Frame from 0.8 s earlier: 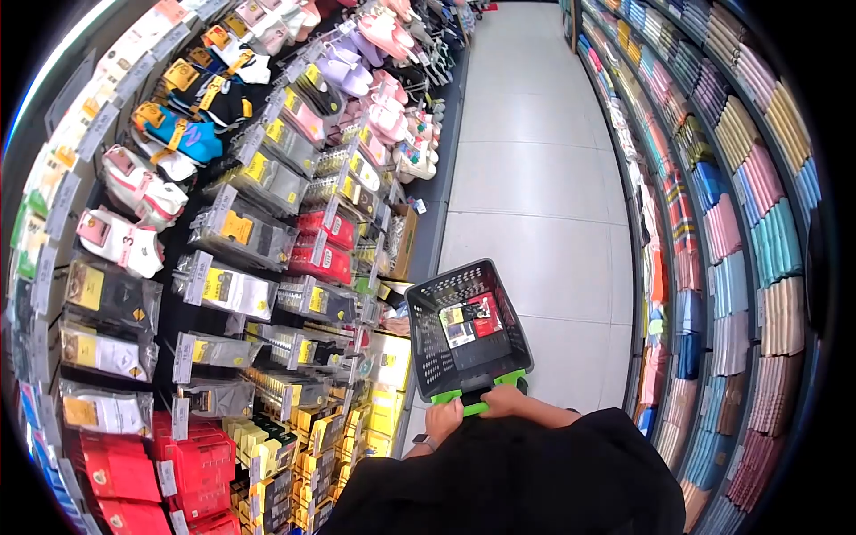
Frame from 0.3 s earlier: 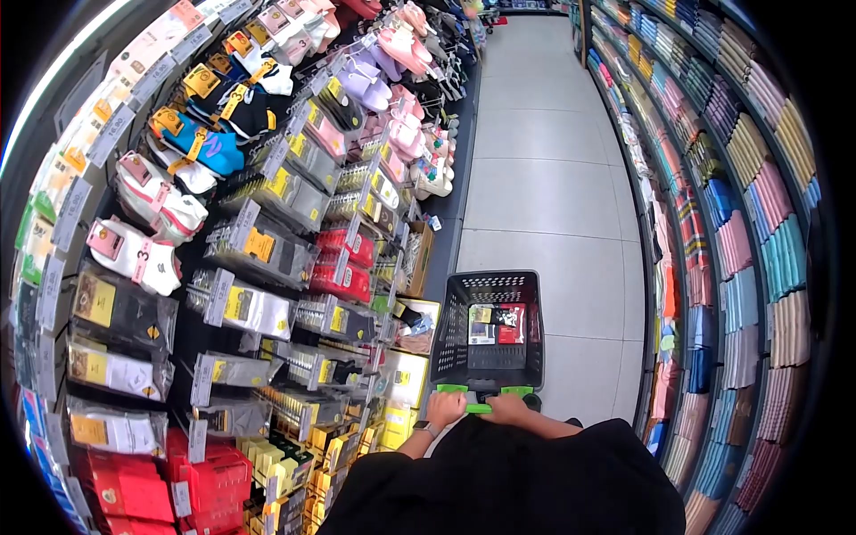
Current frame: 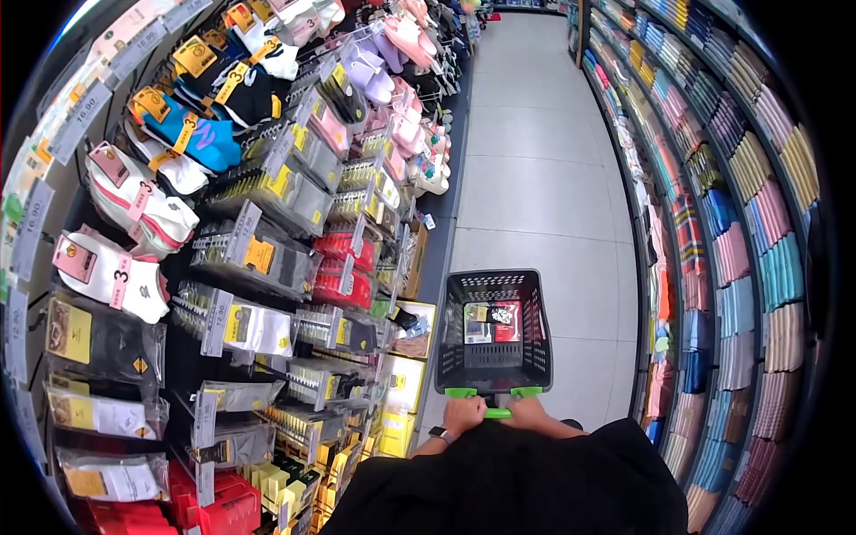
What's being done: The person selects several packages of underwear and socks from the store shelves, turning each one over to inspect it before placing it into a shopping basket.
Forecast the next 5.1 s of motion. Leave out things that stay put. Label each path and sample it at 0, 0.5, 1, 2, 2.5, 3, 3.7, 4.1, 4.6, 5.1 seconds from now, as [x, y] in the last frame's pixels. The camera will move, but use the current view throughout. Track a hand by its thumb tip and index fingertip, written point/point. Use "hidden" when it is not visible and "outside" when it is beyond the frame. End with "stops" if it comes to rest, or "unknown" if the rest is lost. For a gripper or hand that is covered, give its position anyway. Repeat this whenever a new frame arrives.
black shopping basket with green handle: [494, 333] [499, 320] [499, 294] stops
red sock package with white label: [345, 286] [345, 286] [345, 286] [356, 280] [373, 288] [430, 294] [430, 282] [431, 309] [470, 307] [505, 299]
left hand: [484, 401]/[476, 407] [481, 378]/[473, 385] [487, 331]/[482, 336] [355, 287]/[353, 289] [368, 293]/[367, 295] [406, 285]/[411, 285] [394, 254]/[396, 249] [383, 248]/[389, 252] [420, 278]/[434, 278] [506, 288]/[509, 290]
right hand: [498, 420]/[507, 409] [497, 401]/[508, 394] [503, 354]/[514, 346] [511, 355]/[515, 348] [511, 356]/[513, 349] [488, 278]/[479, 286] [467, 288]/[458, 292] [472, 308]/[465, 312] [503, 299]/[497, 301] [568, 299]/[566, 301]

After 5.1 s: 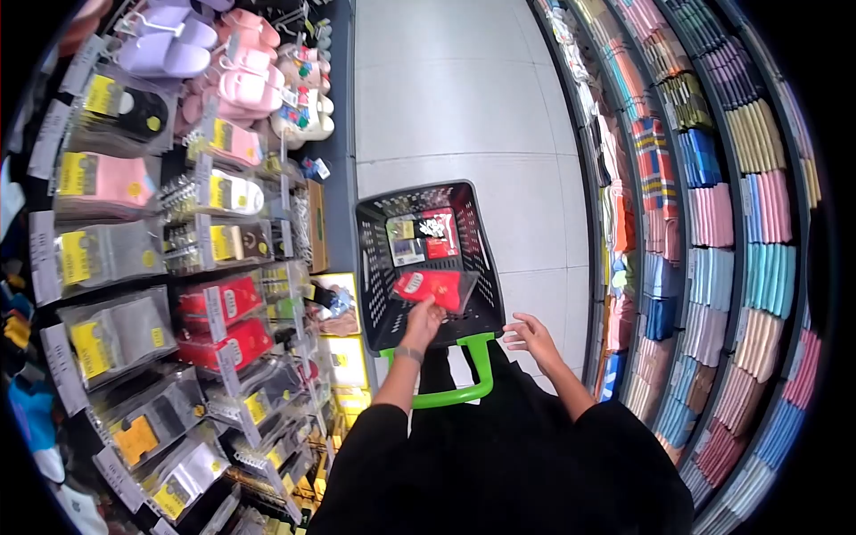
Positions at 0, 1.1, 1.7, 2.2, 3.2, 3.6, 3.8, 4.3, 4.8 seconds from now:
red sock package with white label: [432, 288] [424, 265] [424, 265] [424, 265] [411, 261] [416, 244] [415, 244] [414, 243] [412, 230]
left hand: [431, 295]/[435, 296] [434, 304]/[435, 307] [448, 349]/[448, 349] [460, 272]/[459, 280] [425, 255]/[428, 261] [424, 244]/[420, 260] [425, 245]/[414, 258] [423, 250]/[409, 256] [436, 258]/[435, 256]
right hand: [517, 326]/[514, 316] [489, 359]/[488, 353] [472, 374]/[470, 360] [539, 227]/[537, 226] [534, 207]/[529, 203] unknown

